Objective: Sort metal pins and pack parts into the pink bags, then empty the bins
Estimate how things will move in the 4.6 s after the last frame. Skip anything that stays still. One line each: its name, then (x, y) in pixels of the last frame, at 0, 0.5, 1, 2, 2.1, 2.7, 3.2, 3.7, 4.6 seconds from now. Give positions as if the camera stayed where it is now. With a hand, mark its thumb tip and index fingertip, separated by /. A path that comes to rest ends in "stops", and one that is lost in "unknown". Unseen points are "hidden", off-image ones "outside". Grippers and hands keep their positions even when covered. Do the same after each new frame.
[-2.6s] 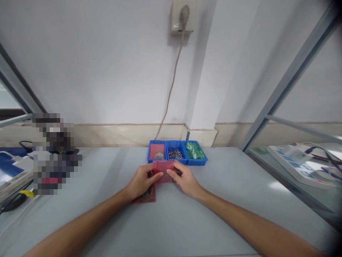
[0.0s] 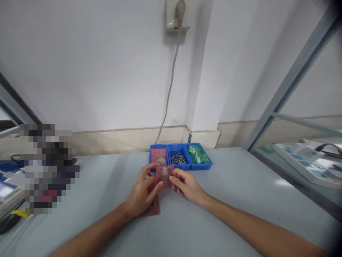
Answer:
pink plastic bag of parts: (165, 177) (164, 176) (165, 176) (167, 176) (167, 177) (163, 171) (165, 177) (172, 186) (166, 178)
left hand: (160, 182)/(163, 180) (160, 182)/(162, 182) (160, 182)/(161, 183) (160, 184)/(163, 188) (160, 186)/(161, 193) (150, 182)/(163, 173) (159, 181)/(158, 185) (160, 186)/(165, 189) (155, 180)/(162, 178)
right hand: (170, 176)/(173, 182) (169, 176)/(173, 182) (169, 176)/(173, 182) (174, 172)/(178, 180) (173, 172)/(177, 180) (176, 174)/(168, 175) (174, 178)/(174, 182) (176, 172)/(175, 177) (172, 177)/(171, 174)

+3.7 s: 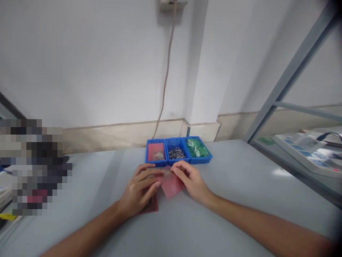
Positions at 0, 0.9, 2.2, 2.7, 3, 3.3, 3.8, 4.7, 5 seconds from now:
pink plastic bag of parts: (170, 182) (164, 174) (154, 159) (157, 152) stops
pink plastic bag of parts: (152, 203) (152, 203) (152, 203) (152, 203) (152, 203) (152, 203) (152, 203) (155, 177) (165, 181)
left hand: (157, 182)/(163, 185) (152, 176)/(159, 174) (153, 170)/(154, 153) (156, 167)/(153, 148) (156, 166)/(153, 148) (156, 167)/(156, 151) (155, 170)/(157, 157) (156, 172)/(152, 153) (156, 178)/(162, 170)
right hand: (174, 167)/(173, 172) (170, 172)/(169, 169) (170, 172)/(167, 175) (169, 174)/(166, 177) (168, 174)/(166, 177) (166, 178)/(165, 181) (163, 202)/(157, 201) (170, 182)/(160, 182) (174, 168)/(169, 175)

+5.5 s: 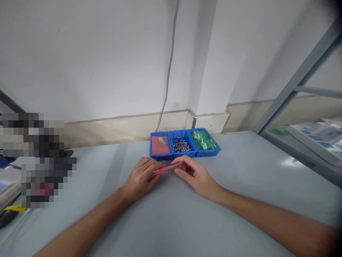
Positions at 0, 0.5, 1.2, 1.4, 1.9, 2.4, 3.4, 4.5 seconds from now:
right hand: (175, 170)/(173, 166) (177, 167)/(175, 169) (176, 169)/(173, 170) (176, 169)/(174, 171) (174, 172)/(175, 176) (173, 174)/(173, 175) stops

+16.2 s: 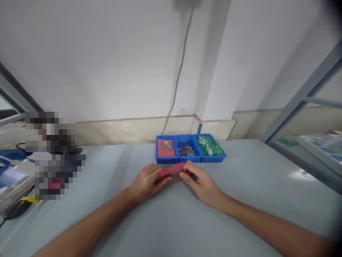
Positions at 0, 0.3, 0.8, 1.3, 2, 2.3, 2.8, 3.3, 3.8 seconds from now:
pink plastic bag of parts: (173, 172) (174, 165) (172, 174) (174, 174) (166, 151) (168, 148) stops
left hand: (170, 179)/(166, 178) (159, 172)/(168, 162) (165, 176)/(171, 171) (166, 174)/(166, 174) (162, 164)/(164, 151) (165, 168)/(166, 150) (165, 170)/(173, 157) (166, 170)/(171, 155) (163, 167)/(167, 154)
right hand: (181, 172)/(181, 178) (181, 162)/(181, 164) (183, 172)/(179, 170) (182, 170)/(183, 171) (187, 164)/(182, 162) (184, 167)/(180, 164) (186, 173)/(179, 172) (189, 179)/(175, 171) (188, 179)/(177, 177)

